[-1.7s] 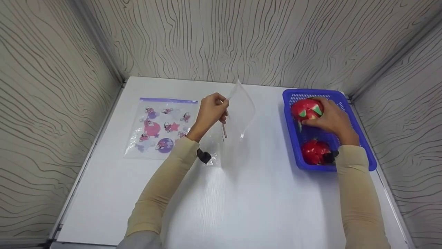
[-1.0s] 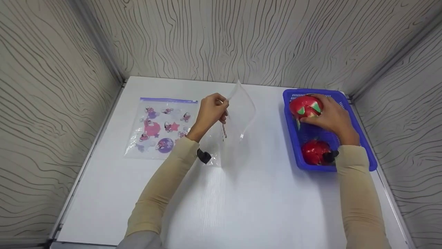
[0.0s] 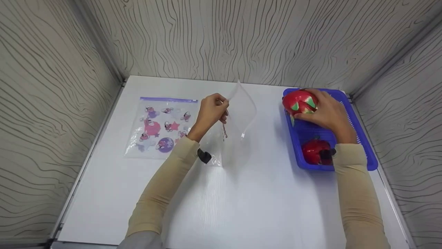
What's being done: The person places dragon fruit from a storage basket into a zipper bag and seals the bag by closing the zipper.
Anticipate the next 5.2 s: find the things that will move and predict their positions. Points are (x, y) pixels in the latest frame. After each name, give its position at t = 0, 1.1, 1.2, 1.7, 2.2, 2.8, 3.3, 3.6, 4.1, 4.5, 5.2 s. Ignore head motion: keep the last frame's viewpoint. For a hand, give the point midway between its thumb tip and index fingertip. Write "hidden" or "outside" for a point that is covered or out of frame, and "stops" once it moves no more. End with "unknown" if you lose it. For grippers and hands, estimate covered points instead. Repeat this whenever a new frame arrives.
red dragon fruit with green tips: (300, 104) (291, 100) (290, 101) (287, 99) (283, 99) (277, 99) (271, 101) (268, 104) (264, 109) (261, 112) (256, 114)
left hand: (234, 109) (237, 112) (237, 112) (239, 113) (239, 112) (241, 113) (242, 113) (242, 113) (245, 113) (247, 115) (249, 115)
right hand: (305, 109) (297, 106) (296, 106) (292, 104) (289, 104) (282, 105) (277, 107) (273, 109) (268, 113) (265, 117) (259, 120)

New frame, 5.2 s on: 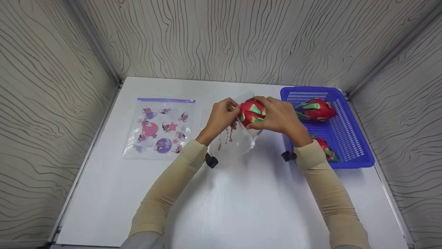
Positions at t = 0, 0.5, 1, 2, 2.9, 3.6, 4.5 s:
red dragon fruit with green tips: (253, 113) (253, 114) (251, 116) (244, 121) (235, 126) (224, 130) (217, 131)
right hand: (256, 119) (256, 120) (253, 123) (246, 127) (240, 128) (236, 128) (232, 130)

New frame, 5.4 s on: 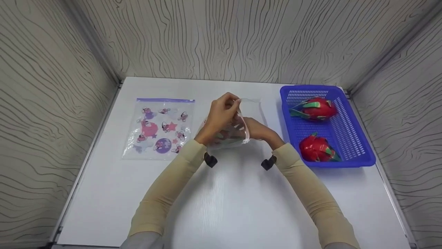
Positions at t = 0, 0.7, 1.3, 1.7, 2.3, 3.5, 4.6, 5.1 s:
right hand: (235, 134) (237, 135) (243, 128) (253, 121) (274, 107) (295, 100) (314, 101) (320, 105)

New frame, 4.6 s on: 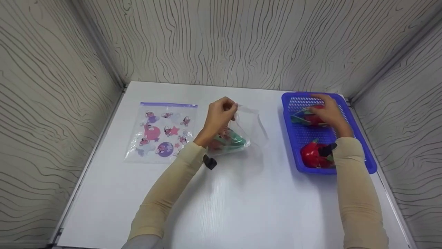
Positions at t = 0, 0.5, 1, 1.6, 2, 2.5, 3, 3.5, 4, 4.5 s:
right hand: (315, 108) (321, 112) (326, 114) (327, 118) (327, 122) (326, 125) stops

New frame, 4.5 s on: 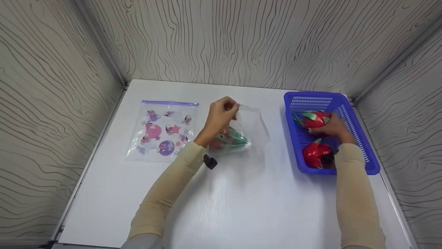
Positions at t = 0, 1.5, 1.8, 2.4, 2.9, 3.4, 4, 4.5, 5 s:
clear zipper bag with pale zipper: (238, 131) (237, 131) (237, 131) (236, 131) (236, 130) (236, 130) (235, 128) (233, 126) (232, 124)
red dragon fruit with long green leaves: (316, 120) (313, 114) (313, 113) (314, 110) (317, 107) (318, 106) (317, 103) (313, 102) (308, 101)
left hand: (244, 113) (242, 112) (242, 112) (242, 111) (240, 110) (242, 109) (240, 106) (238, 103) (236, 100)
right hand: (327, 127) (319, 119) (319, 119) (320, 116) (322, 112) (323, 110) (323, 106) (319, 107) (314, 105)

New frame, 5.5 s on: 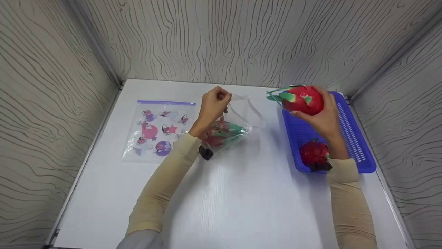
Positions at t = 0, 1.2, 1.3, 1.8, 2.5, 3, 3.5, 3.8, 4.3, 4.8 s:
red dragon fruit with long green leaves: (302, 101) (296, 105) (295, 105) (289, 108) (279, 111) (270, 112) (265, 114) (262, 114) (257, 114) (256, 113)
left hand: (236, 102) (237, 103) (237, 103) (238, 103) (239, 103) (240, 103) (240, 105) (242, 105) (243, 107) (245, 108)
right hand: (308, 105) (304, 109) (303, 109) (297, 112) (286, 114) (278, 117) (273, 117) (269, 118) (262, 120) (261, 117)

